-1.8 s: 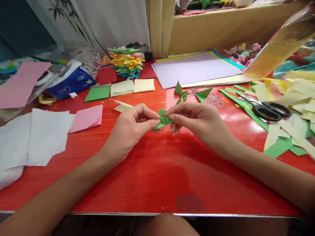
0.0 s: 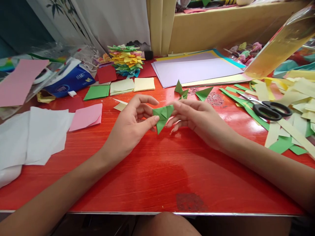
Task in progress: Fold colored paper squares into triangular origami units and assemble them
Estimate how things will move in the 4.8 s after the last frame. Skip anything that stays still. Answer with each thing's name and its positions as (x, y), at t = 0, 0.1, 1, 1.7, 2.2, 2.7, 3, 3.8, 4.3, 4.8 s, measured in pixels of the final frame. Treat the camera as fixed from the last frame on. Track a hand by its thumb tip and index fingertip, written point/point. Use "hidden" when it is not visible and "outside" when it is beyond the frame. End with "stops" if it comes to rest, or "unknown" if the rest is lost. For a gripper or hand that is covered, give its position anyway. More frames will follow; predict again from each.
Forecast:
green origami unit: (163, 117) (163, 115) (165, 116) (167, 119) (158, 112) (158, 115) (161, 119) (165, 115) (166, 121) (165, 124)
left hand: (159, 117)/(160, 106) (161, 118)/(161, 105) (163, 123)/(174, 105) (168, 126)/(175, 108) (162, 117)/(162, 108) (160, 118)/(169, 110) (158, 119)/(165, 107) (160, 117)/(163, 98) (160, 118)/(162, 119) (159, 120)/(163, 124)
right hand: (174, 105)/(162, 108) (171, 110)/(162, 118) (172, 112)/(162, 119) (172, 116)/(162, 119) (173, 109)/(164, 109) (167, 117)/(161, 104) (167, 117)/(161, 115) (169, 116)/(165, 124) (169, 117)/(162, 120) (169, 121)/(159, 124)

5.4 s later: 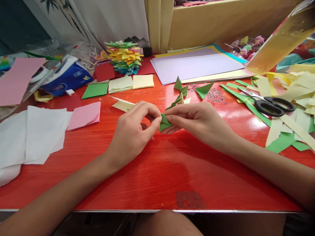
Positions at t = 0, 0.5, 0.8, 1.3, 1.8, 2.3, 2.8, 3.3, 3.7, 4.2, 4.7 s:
green origami unit: (165, 122) (165, 121) (166, 120) (166, 121) (164, 120) (164, 115) (164, 116) (167, 120) (162, 113) (163, 113) (161, 112)
left hand: (160, 119)/(162, 121) (159, 119)/(160, 121) (159, 119)/(160, 120) (159, 119)/(160, 120) (160, 119)/(161, 112) (162, 119)/(159, 125) (163, 120)/(161, 129) (165, 121)/(161, 129) (161, 116)/(160, 120) (165, 121)/(173, 105) (163, 118)/(167, 112)
right hand: (167, 118)/(157, 120) (166, 121)/(159, 123) (166, 125)/(159, 122) (167, 124)/(157, 120) (167, 122)/(161, 122) (167, 114)/(164, 113) (168, 113)/(168, 122) (166, 116)/(169, 127) (165, 116)/(164, 122) (168, 113)/(164, 122) (174, 103)/(163, 116)

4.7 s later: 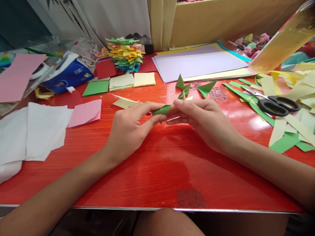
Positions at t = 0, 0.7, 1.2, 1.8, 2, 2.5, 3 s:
green origami unit: (162, 110) (161, 114) (161, 120) (163, 117) (168, 115) (161, 113) (162, 118)
left hand: (164, 117)/(168, 110) (161, 108)/(163, 99) (159, 112)/(155, 117) (153, 109)/(161, 110) (159, 118)/(169, 113) (162, 116)/(161, 120) (166, 120)/(163, 122)
right hand: (177, 100)/(164, 114) (164, 120)/(163, 126) (164, 116)/(166, 126) (166, 112)/(171, 125) (169, 110)/(177, 122) (170, 105)/(168, 118) (169, 118)/(168, 122)

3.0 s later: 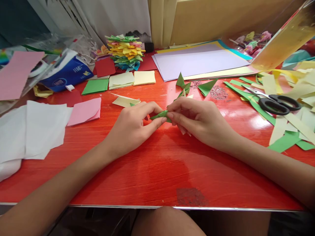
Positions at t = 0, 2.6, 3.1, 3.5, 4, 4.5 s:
green origami unit: (162, 116) (152, 128) stops
left hand: (166, 119)/(163, 120) (126, 102)/(139, 108) (136, 112)/(147, 107) outside/(10, 137) (1, 128)/(14, 131) unknown

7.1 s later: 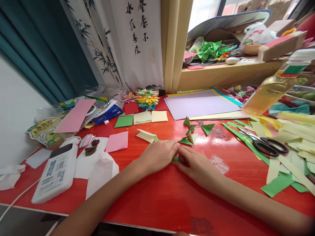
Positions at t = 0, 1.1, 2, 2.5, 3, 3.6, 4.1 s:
green origami unit: (176, 159) (178, 147) (175, 147) hidden hidden (177, 142) (177, 142)
pale yellow paper square: (146, 136) (146, 136) (150, 137) (186, 149) (181, 154) (185, 157) (187, 159)
left hand: (177, 146)/(175, 154) (178, 148)/(178, 149) (143, 132)/(152, 129) (177, 150)/(176, 154) (172, 143)/(172, 145) (176, 157)/(180, 157) (177, 160)/(179, 159)
right hand: (178, 160)/(178, 161) (181, 148)/(178, 148) (179, 153)/(181, 155) (181, 157)/(175, 153) (186, 146)/(176, 147) (188, 143)/(184, 150) (185, 146)/(180, 152)

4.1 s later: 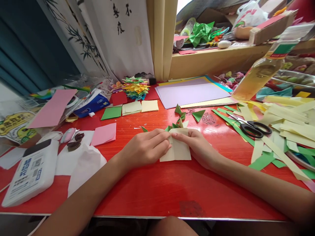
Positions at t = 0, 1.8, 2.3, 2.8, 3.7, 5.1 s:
white tissue: (87, 167) (87, 167) (87, 167) (87, 167) (96, 183) (64, 160)
right hand: (173, 133)/(169, 139) (172, 135)/(170, 142) (171, 137)/(170, 143) (173, 137)/(171, 146) (170, 138)/(169, 145) (172, 135)/(173, 146)

